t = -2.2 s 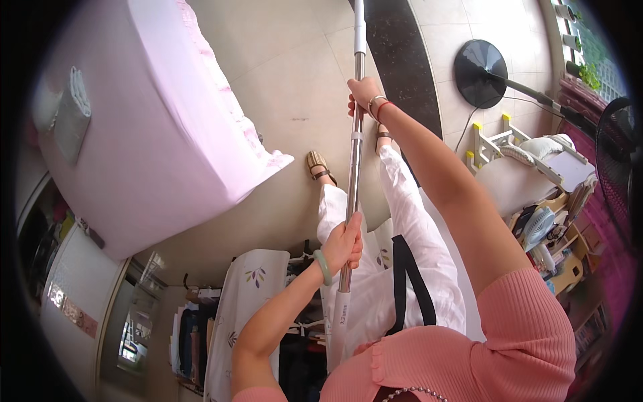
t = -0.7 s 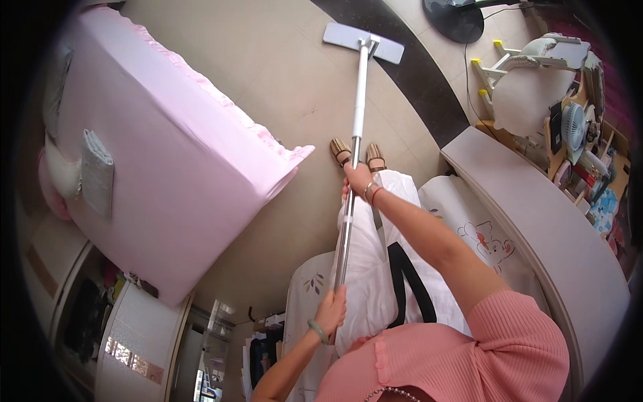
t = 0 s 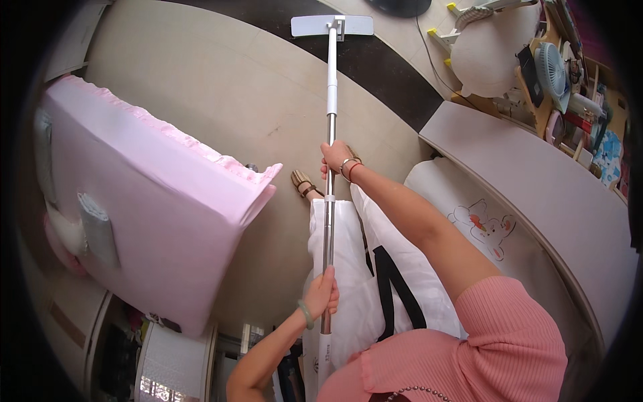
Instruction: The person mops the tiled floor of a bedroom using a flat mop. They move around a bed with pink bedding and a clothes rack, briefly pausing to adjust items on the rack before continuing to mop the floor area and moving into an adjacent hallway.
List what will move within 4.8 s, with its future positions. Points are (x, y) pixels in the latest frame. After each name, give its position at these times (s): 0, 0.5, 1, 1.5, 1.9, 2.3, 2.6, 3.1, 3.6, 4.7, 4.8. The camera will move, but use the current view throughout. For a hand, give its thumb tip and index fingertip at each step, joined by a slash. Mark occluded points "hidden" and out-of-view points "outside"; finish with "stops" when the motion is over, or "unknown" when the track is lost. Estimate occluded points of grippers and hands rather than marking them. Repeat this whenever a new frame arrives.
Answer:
flat mop with white and silver handle: (332, 116) (385, 159) (301, 206) (334, 192) (390, 156) (309, 218) (324, 222) (339, 205) (276, 240) (277, 274) (277, 263)
left hand: (331, 269)/(335, 288) (338, 281)/(331, 295) (241, 324)/(233, 330) (282, 317)/(276, 325) (337, 272)/(328, 281) (260, 346)/(252, 351) (285, 348)/(276, 353) (301, 325)/(297, 332) (289, 342)/(294, 350) (277, 353)/(282, 363) (280, 347)/(284, 357)
right hand: (324, 147)/(325, 157) (367, 179)/(366, 184) (279, 222)/(278, 230) (314, 215)/(313, 221) (374, 171)/(372, 177) (289, 235)/(288, 245) (308, 241)/(307, 252) (324, 222)/(325, 229) (276, 256)/(279, 262) (277, 283)/(282, 284) (279, 276)/(282, 279)

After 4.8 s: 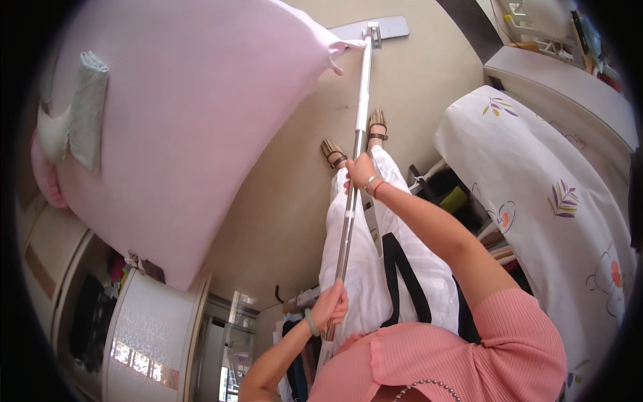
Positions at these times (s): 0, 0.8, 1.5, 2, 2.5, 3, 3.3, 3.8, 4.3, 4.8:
flat mop with white and silver handle: (360, 132) (367, 138) (376, 110) (308, 202) (393, 103) (339, 188) (424, 83) (354, 185) (442, 87) (455, 129)
left hand: (337, 283)/(341, 303) (348, 295)/(357, 318) (322, 256)/(320, 277) (266, 329)/(263, 343) (334, 237)/(327, 252) (292, 320)/(288, 336) (369, 207)/(360, 225) (302, 315)/(301, 333) (389, 204)/(383, 224) (402, 231)/(391, 246)
right hand: (348, 163)/(350, 171) (352, 171)/(359, 173) (353, 135)/(350, 143) (291, 222)/(291, 229) (371, 124)/(368, 131) (321, 209)/(321, 214) (396, 102)/(394, 108) (336, 206)/(334, 213) (416, 107)/(413, 113) (433, 143)/(429, 148)

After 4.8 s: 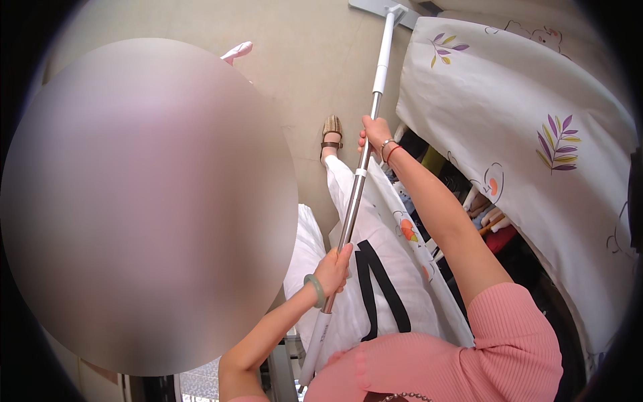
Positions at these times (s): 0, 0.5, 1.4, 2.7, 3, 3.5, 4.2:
flat mop with white and silver handle: (377, 94) (344, 142) (260, 230) (303, 191) (253, 217) (317, 192) (278, 206)
left hand: (348, 246)/(343, 264) (289, 276)/(284, 287) (238, 347)/(238, 357) (244, 314)/(236, 317) (213, 346)/(207, 349) (277, 313)/(271, 316) (277, 327)/(277, 334)
right hand: (364, 120)/(364, 127) (331, 157)/(330, 164) (253, 248)/(254, 256) (284, 202)/(281, 214) (236, 231)/(233, 247) (306, 201)/(308, 209) (274, 221)/(275, 227)

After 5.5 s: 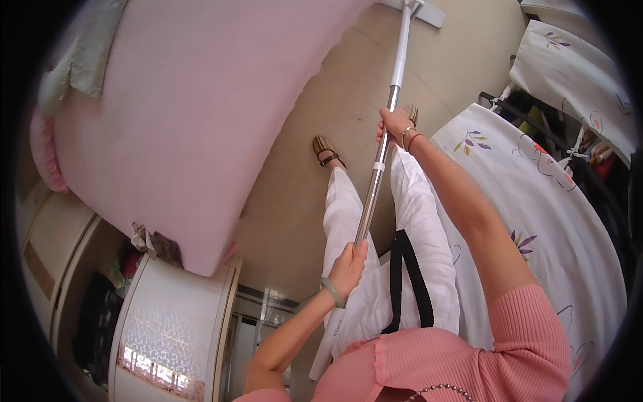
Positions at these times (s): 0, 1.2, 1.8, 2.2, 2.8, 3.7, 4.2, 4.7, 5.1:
flat mop with white and silver handle: (395, 87) (387, 89) (355, 174) (455, 49) (338, 196) (456, 79) (346, 198) (473, 69) (475, 85)
left hand: (358, 249)/(357, 266) (351, 252)/(347, 269) (329, 327)/(335, 348) (419, 173)/(414, 202) (289, 334)/(286, 350) (404, 207)/(396, 228) (296, 340)/(294, 358) (431, 177)/(424, 200) (424, 193)/(411, 214)
right hand: (378, 116)/(378, 124) (371, 118)/(371, 126) (342, 203)/(347, 208) (431, 70)/(428, 77) (322, 215)/(319, 225) (429, 97)/(426, 103) (326, 220)/(324, 229) (450, 85)/(447, 91) (450, 98)/(448, 104)

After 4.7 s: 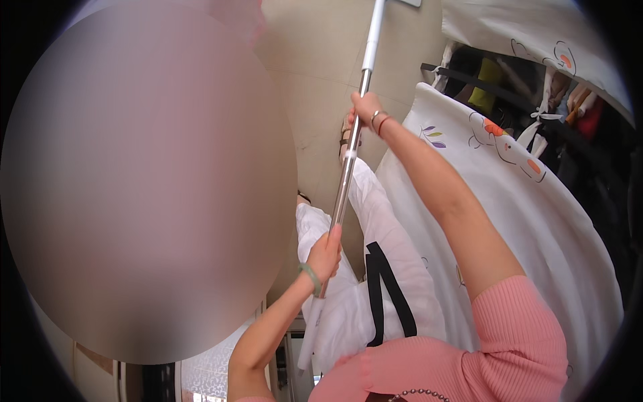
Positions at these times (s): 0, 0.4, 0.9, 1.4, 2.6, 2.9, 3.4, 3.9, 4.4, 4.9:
flat mop with white and silver handle: (367, 71) (377, 88) (295, 240) (369, 80) (293, 237) (342, 162) (358, 196) (302, 211) (321, 164) (310, 74)
left hand: (338, 229)/(338, 251) (338, 244)/(335, 262) (278, 360)/(283, 372) (329, 238)/(329, 260) (271, 352)/(273, 362) (301, 304)/(299, 317) (312, 320)/(308, 331) (252, 333)/(249, 339) (284, 308)/(282, 319) (189, 218)/(181, 222)
right hand: (356, 97)/(356, 105) (363, 110)/(363, 118) (285, 264)/(287, 269) (355, 106)/(353, 114) (281, 258)/(282, 264) (325, 191)/(324, 198) (342, 217)/(340, 224) (284, 234)/(282, 243) (306, 189)/(305, 195) (275, 92)/(269, 97)

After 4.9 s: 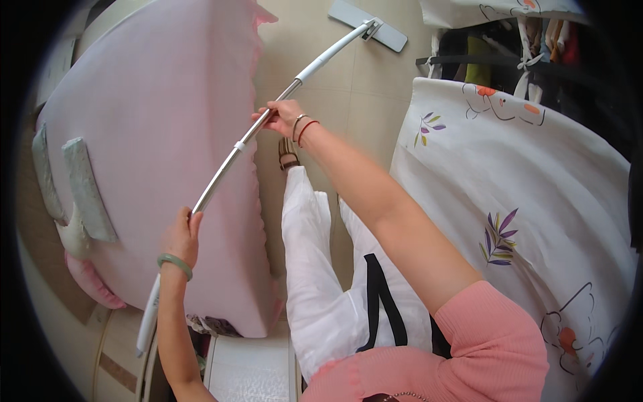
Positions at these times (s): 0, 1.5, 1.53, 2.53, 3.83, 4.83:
flat mop with white and silver handle: (297, 81) (229, 90) stops
black garment: (453, 47) (449, 37) (451, 38) (464, 52) (469, 56) (474, 65)
left hand: (198, 216)/(192, 223) (441, 39)/(437, 34) (444, 39)/(439, 34) (453, 53)/(453, 50) (464, 43)/(456, 47) (461, 81)/(458, 84)
right hand: (269, 102)/(265, 107) (457, 35)/(451, 30) (461, 38)/(455, 33) (488, 52)/(482, 60) (490, 74)/(489, 79) (489, 62)/(487, 58)

